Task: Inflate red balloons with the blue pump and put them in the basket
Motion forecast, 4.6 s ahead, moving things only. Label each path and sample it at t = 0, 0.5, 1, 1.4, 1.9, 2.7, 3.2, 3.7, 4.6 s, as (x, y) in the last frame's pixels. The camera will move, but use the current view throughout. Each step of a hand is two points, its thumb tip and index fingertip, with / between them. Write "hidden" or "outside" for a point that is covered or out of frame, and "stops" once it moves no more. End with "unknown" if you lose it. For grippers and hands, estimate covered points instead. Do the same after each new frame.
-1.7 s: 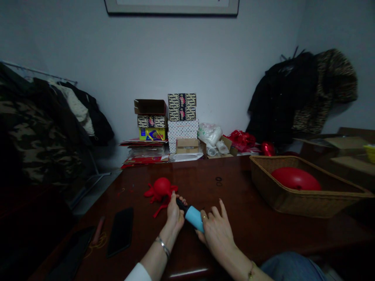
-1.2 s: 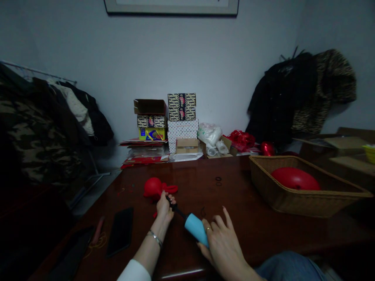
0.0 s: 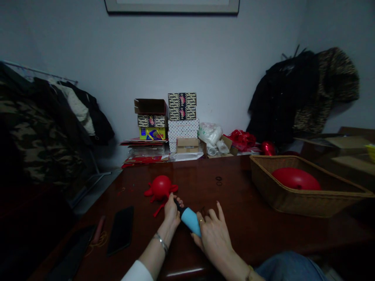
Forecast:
red balloon: (161, 187) (148, 187) (158, 187) (161, 188) (147, 184) (158, 189) (154, 188) (151, 187) (158, 185)
blue hand pump: (189, 219) (198, 231) (197, 224) (190, 218) (198, 231) (195, 221) (189, 222) (205, 232) (190, 222)
left hand: (175, 192)/(176, 198) (162, 189)/(162, 193) (171, 192)/(173, 195) (175, 193)/(176, 198) (161, 189)/(162, 192) (172, 193)/(173, 196) unknown
right hand: (193, 234)/(198, 212) (204, 251)/(206, 223) (202, 242)/(205, 217) (193, 232)/(198, 212) (203, 252)/(206, 223) (199, 237)/(202, 214) (194, 239)/(198, 216) (210, 253)/(211, 226) (195, 239)/(200, 216)

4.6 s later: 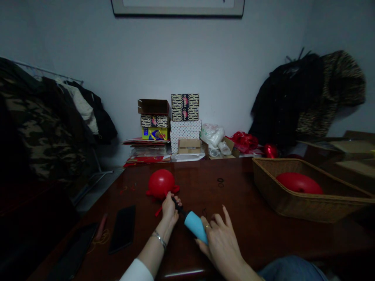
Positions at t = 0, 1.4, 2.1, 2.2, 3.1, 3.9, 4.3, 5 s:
red balloon: (161, 184) (158, 183) (156, 187) (162, 185) (151, 184) (158, 184) (145, 186) (161, 184)
blue hand pump: (193, 222) (192, 222) (196, 222) (194, 220) (202, 230) (189, 216) (199, 227) (191, 216)
left hand: (172, 190)/(173, 196) (169, 189)/(170, 194) (171, 191)/(172, 195) (174, 192)/(175, 196) (164, 187)/(164, 191) (174, 189)/(174, 192) (164, 186)/(164, 189) (171, 189)/(175, 195)
right hand: (198, 240)/(202, 216) (197, 239)/(201, 216) (200, 238)/(204, 215) (198, 234)/(201, 213) (208, 250)/(209, 224) (193, 230)/(197, 211) (205, 244)/(207, 221) (196, 230)/(200, 210)

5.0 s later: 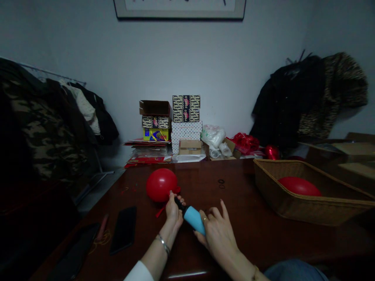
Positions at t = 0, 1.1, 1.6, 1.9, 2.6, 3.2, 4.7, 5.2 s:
red balloon: (162, 185) (151, 187) (159, 186) (150, 185) (155, 186) (157, 184) (159, 185) (153, 187)
blue hand pump: (192, 217) (200, 227) (190, 219) (200, 230) (196, 222) (196, 228) (195, 226) (206, 234)
left hand: (172, 191)/(176, 196) (167, 190)/(169, 195) (172, 190)/(174, 197) (163, 188)/(165, 193) (170, 190)/(173, 196) (169, 189)/(171, 195) (172, 190)/(174, 196) (169, 189)/(173, 195)
right hand: (196, 232)/(200, 212) (205, 246)/(207, 219) (194, 235)/(199, 213) (205, 251)/(206, 222) (199, 238)/(202, 214) (201, 247)/(204, 223) (200, 242)/(204, 220) (213, 252)/(214, 228)

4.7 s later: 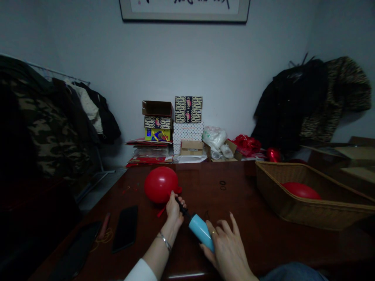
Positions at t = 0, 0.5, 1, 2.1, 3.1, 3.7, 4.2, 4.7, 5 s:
red balloon: (162, 185) (156, 186) (159, 188) (155, 187) (153, 185) (160, 186) (159, 186) (154, 185) (159, 184)
blue hand pump: (197, 226) (209, 234) (197, 219) (207, 232) (211, 241) (201, 227) (196, 224) (213, 240) (204, 230)
right hand: (202, 242)/(206, 221) (215, 253)/(216, 229) (201, 233)/(205, 215) (212, 249)/(214, 226) (218, 264)/(219, 236) (206, 242)/(209, 221) (202, 241)/(206, 219) (219, 261)/(219, 235) (209, 246)/(211, 225)

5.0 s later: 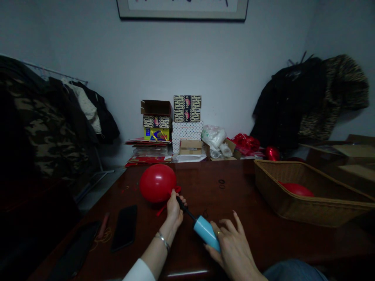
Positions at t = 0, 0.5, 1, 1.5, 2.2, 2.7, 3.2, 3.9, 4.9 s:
red balloon: (158, 183) (158, 184) (150, 184) (156, 184) (153, 183) (153, 184) (148, 187) (153, 187) (159, 188)
blue hand pump: (203, 228) (195, 221) (211, 239) (198, 223) (201, 230) (207, 237) (207, 235) (195, 223) (199, 224)
left hand: (175, 189)/(178, 196) (174, 188)/(177, 195) (166, 185)/(169, 192) (175, 188)/(178, 195) (170, 186)/(173, 193) (167, 186)/(172, 193) (167, 186)/(172, 194) (171, 189)/(176, 197) (176, 190)/(181, 198)
right hand: (207, 244)/(209, 223) (199, 237)/(203, 217) (217, 260)/(217, 233) (203, 238)/(206, 219) (206, 248)/(208, 225) (213, 256)/(214, 232) (214, 253)/(214, 230) (199, 238)/(203, 220) (203, 238)/(206, 220)

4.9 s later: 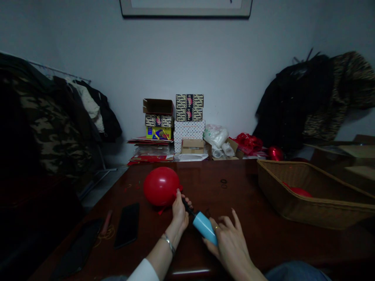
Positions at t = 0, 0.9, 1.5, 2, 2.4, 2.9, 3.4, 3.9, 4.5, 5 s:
red balloon: (162, 187) (154, 186) (163, 186) (157, 185) (157, 185) (162, 184) (154, 181) (154, 185) (162, 184) (156, 183)
blue hand pump: (202, 223) (212, 238) (200, 221) (203, 229) (212, 236) (199, 221) (210, 234) (210, 232) (198, 223) (212, 239)
left hand: (179, 189)/(183, 197) (174, 186)/(177, 194) (180, 189)/(184, 197) (174, 187)/(178, 194) (172, 186)/(176, 193) (180, 190)/(184, 198) (172, 186)/(175, 193) (173, 187)/(176, 195) (178, 188)/(181, 196) (173, 186)/(176, 194)
right hand: (205, 237)/(209, 220) (218, 256)/(219, 233) (204, 235)/(208, 218) (209, 246)/(211, 224) (219, 254)/(220, 232) (203, 234)/(207, 218) (218, 253)/(218, 229) (216, 250)/(217, 227) (204, 239)/(207, 219) (217, 261)/(218, 235)

